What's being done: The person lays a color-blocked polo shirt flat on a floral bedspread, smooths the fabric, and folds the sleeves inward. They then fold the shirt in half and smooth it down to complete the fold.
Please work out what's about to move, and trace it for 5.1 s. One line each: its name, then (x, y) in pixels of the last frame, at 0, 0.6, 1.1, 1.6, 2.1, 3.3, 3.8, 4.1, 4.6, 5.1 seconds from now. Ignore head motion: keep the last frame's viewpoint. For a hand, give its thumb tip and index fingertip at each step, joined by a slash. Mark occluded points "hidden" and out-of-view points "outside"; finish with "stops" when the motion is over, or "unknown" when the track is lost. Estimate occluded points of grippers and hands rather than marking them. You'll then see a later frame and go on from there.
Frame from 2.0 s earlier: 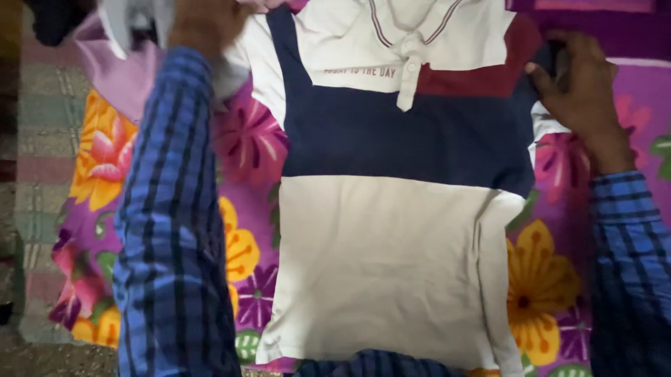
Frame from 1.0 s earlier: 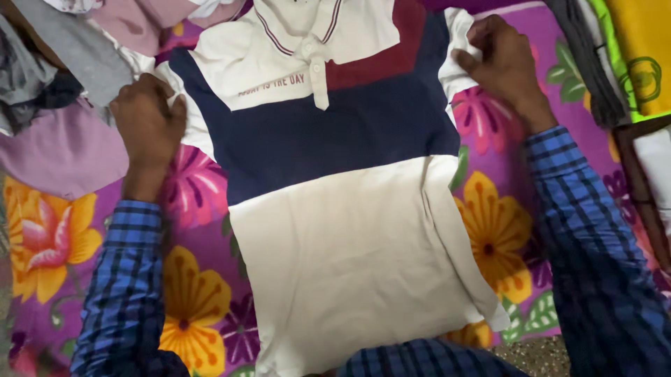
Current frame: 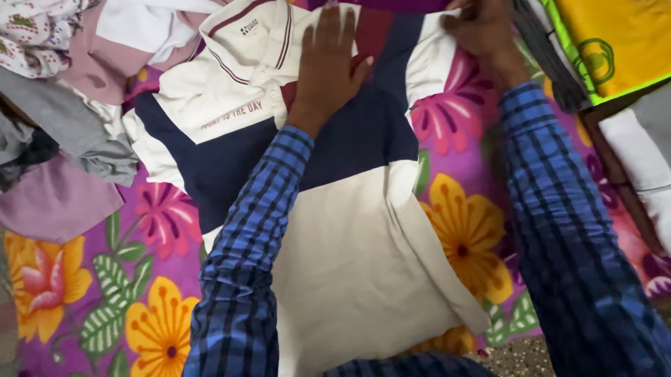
left hand: (370, 60)/(348, 11) (399, 89)/(386, 40) (413, 101)/(416, 60) (422, 113)/(442, 78) (422, 95)/(437, 57) (423, 105)/(425, 52) (383, 79)/(363, 31) (392, 82)/(363, 35) (399, 110)/(418, 103) (410, 110)/(418, 106)
right hand: (440, 21)/(453, 16) (438, 88)/(440, 91) (445, 100)/(448, 98) (440, 56)/(451, 61) (444, 59)/(451, 72) (399, 54)/(401, 30) (395, 64)/(420, 31) unknown

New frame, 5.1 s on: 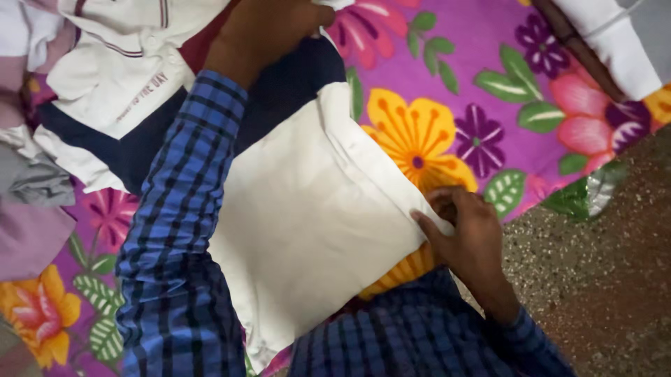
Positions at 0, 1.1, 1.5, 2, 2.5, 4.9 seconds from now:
color-blocked polo shirt: (246, 147) (251, 143) (250, 143) (257, 141) (257, 159) (200, 220)
left hand: (317, 27)/(325, 19) (315, 23)/(322, 6) (345, 59)/(341, 44) (339, 29)/(349, 24) (248, 186)/(230, 164) (241, 376)/outside
right hand: (415, 215)/(434, 199) (455, 213)/(467, 216) (452, 212)/(466, 214) (459, 198)/(474, 200) (447, 190)/(467, 176) unknown

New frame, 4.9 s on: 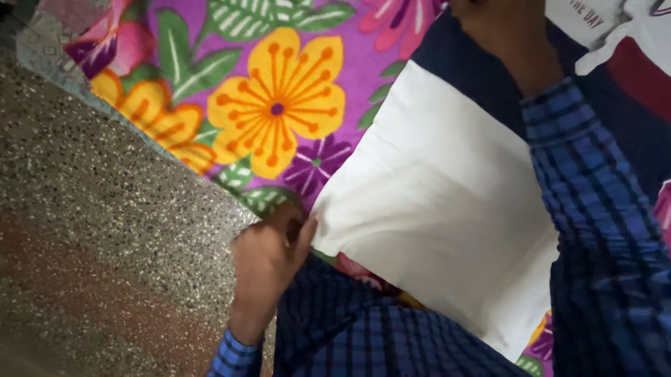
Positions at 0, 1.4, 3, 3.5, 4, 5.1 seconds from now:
color-blocked polo shirt: (514, 147) (533, 138) (534, 144) (547, 142) (533, 147) (551, 141)
left hand: (315, 212)/(300, 217) outside outside unknown

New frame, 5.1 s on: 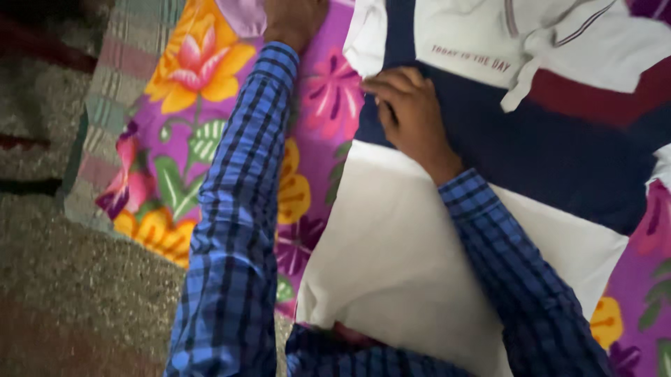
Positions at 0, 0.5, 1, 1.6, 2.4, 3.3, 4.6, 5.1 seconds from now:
right hand: (380, 100)/(362, 86) (377, 98)/(363, 84) (377, 102)/(362, 88) (377, 106)/(363, 92) (372, 105)/(370, 86) (390, 48)/(386, 36) unknown

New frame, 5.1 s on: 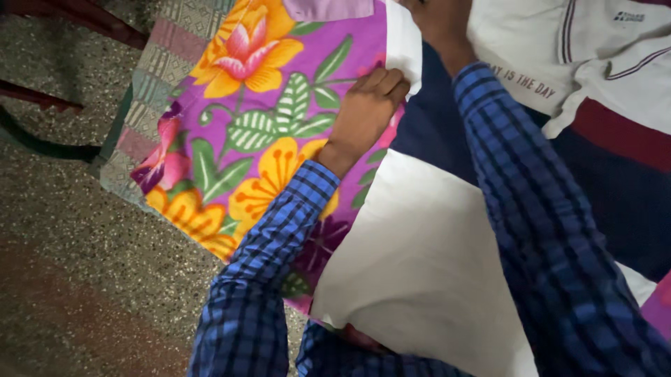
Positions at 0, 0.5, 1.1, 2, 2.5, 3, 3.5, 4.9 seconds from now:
color-blocked polo shirt: (524, 204) (530, 209) (512, 220) (524, 212) (533, 217) (519, 226) (524, 212) (502, 205)
left hand: (397, 99)/(407, 86) (400, 102)/(406, 90) (455, 41)/(472, 7) (589, 66)/(599, 51) (553, 120)/(575, 89) (400, 192)/(383, 178) (376, 237)/(371, 236) (523, 215)/(544, 156)

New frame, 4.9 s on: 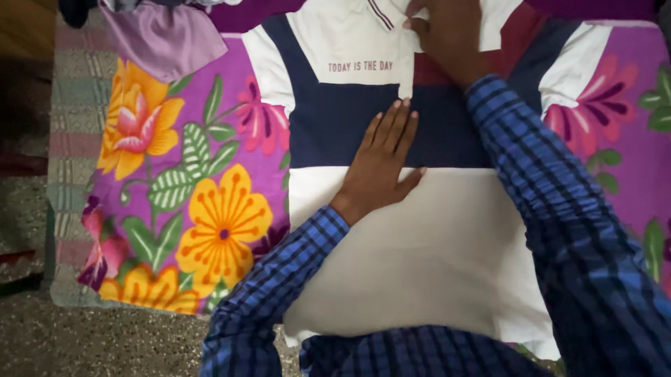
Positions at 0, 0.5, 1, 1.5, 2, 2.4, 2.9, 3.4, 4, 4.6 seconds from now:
color-blocked polo shirt: (411, 168) (418, 180) (417, 180) (420, 180) (411, 183) (419, 189) (409, 175) (412, 167) (419, 167) (435, 157)
left hand: (425, 170)/(415, 114) (360, 171)/(344, 126) (356, 177)/(351, 131) (326, 162)/(310, 119) (330, 149)/(320, 108) (313, 136)/(300, 101) (291, 21)/(279, 11) (314, 7)/outside outside outside
right hand: (403, 25)/(411, 10) (469, 119)/(503, 77) (476, 158)/(497, 125) (523, 153)/(551, 119) (566, 105)/(590, 98) (628, 96)/(645, 81) (515, 19)/(532, 20) (536, 33)/(552, 24) (575, 15)/(560, 10) (668, 67)/outside

